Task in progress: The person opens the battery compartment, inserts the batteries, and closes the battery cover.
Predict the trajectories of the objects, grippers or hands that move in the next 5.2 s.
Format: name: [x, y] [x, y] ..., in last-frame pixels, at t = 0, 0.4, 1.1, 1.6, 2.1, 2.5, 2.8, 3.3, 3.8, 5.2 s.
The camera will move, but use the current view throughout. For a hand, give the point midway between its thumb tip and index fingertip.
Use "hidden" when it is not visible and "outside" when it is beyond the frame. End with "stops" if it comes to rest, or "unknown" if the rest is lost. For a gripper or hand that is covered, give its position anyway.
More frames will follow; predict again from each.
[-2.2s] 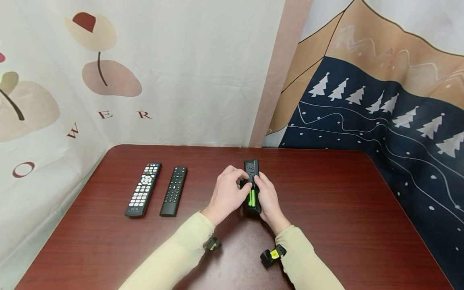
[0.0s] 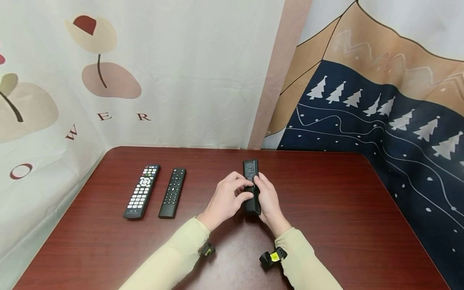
black remote with dark buttons: [252, 187] [251, 187] [252, 187] [253, 187] [256, 187] [260, 188] [263, 189] [270, 189] [277, 190] [290, 190]
black battery cover: [250, 195] [250, 195] [252, 195] [253, 195] [256, 196] [259, 197] [263, 197] [269, 198] hidden hidden
left hand: [247, 191] [246, 191] [247, 192] [247, 192] [244, 194] [235, 193] [229, 192] [220, 189] [208, 187] [175, 181]
right hand: [244, 173] [244, 174] [246, 173] [246, 173] [249, 174] [253, 174] [256, 174] [263, 175] [269, 176] [283, 179]

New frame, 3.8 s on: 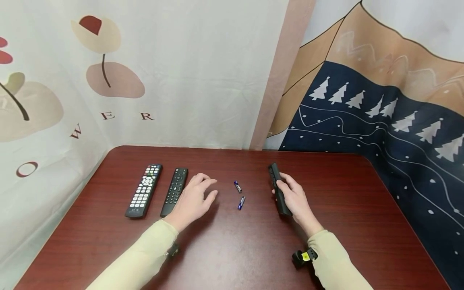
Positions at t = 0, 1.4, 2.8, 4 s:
black remote with dark buttons: [279, 190] [292, 190] [304, 193] [309, 196]
left hand: [210, 187] [177, 181] [144, 181] [141, 183]
right hand: [271, 176] [285, 179] [295, 184] [301, 187]

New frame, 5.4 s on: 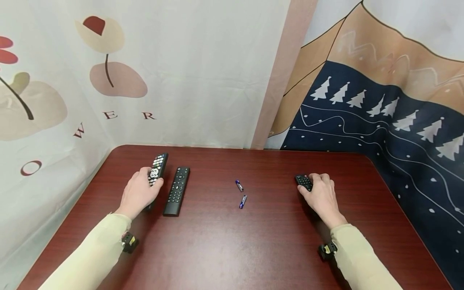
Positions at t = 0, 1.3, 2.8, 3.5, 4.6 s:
black remote with white buttons: [154, 181] [180, 174] [203, 176] [211, 176] [222, 177]
left hand: [148, 174] [172, 168] [193, 168] [202, 168] [212, 169]
right hand: [300, 181] [284, 177] [255, 179] [241, 183] [225, 187]

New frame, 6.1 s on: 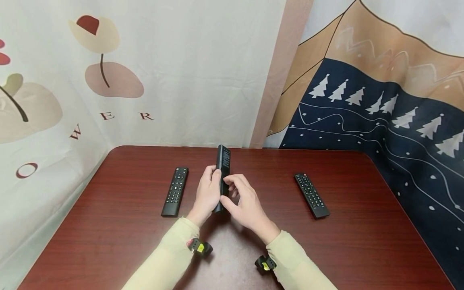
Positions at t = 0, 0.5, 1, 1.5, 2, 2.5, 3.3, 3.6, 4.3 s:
black battery cover: [225, 190] [227, 189] [231, 189] [234, 190] [238, 193] [245, 192] [253, 193] [256, 194] [261, 196]
right hand: [216, 189] [218, 189] [222, 188] [225, 188] [231, 187] [238, 187] [245, 187] [248, 187] [254, 188]

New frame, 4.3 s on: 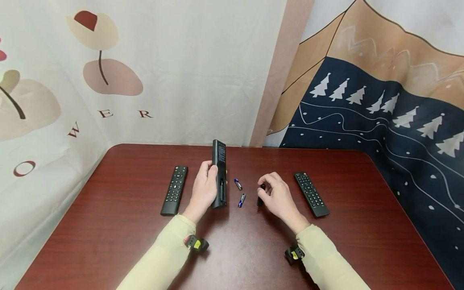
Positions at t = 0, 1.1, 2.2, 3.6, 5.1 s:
right hand: [254, 188] [258, 191] [258, 194] [245, 196] [234, 203]

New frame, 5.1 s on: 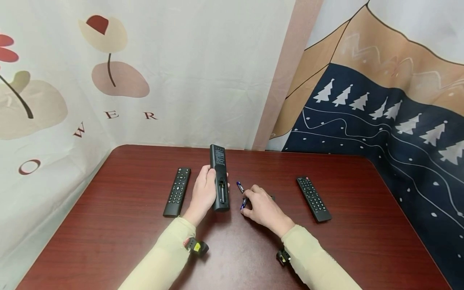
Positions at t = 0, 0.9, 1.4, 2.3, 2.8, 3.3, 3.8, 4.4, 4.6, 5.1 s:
blue and silver battery: [244, 204] [246, 203] [245, 203] [242, 200] [238, 199] [234, 199] [231, 198] stops
right hand: [236, 205] [239, 205] [238, 204] [236, 201] [232, 200] [228, 199] [225, 199] stops

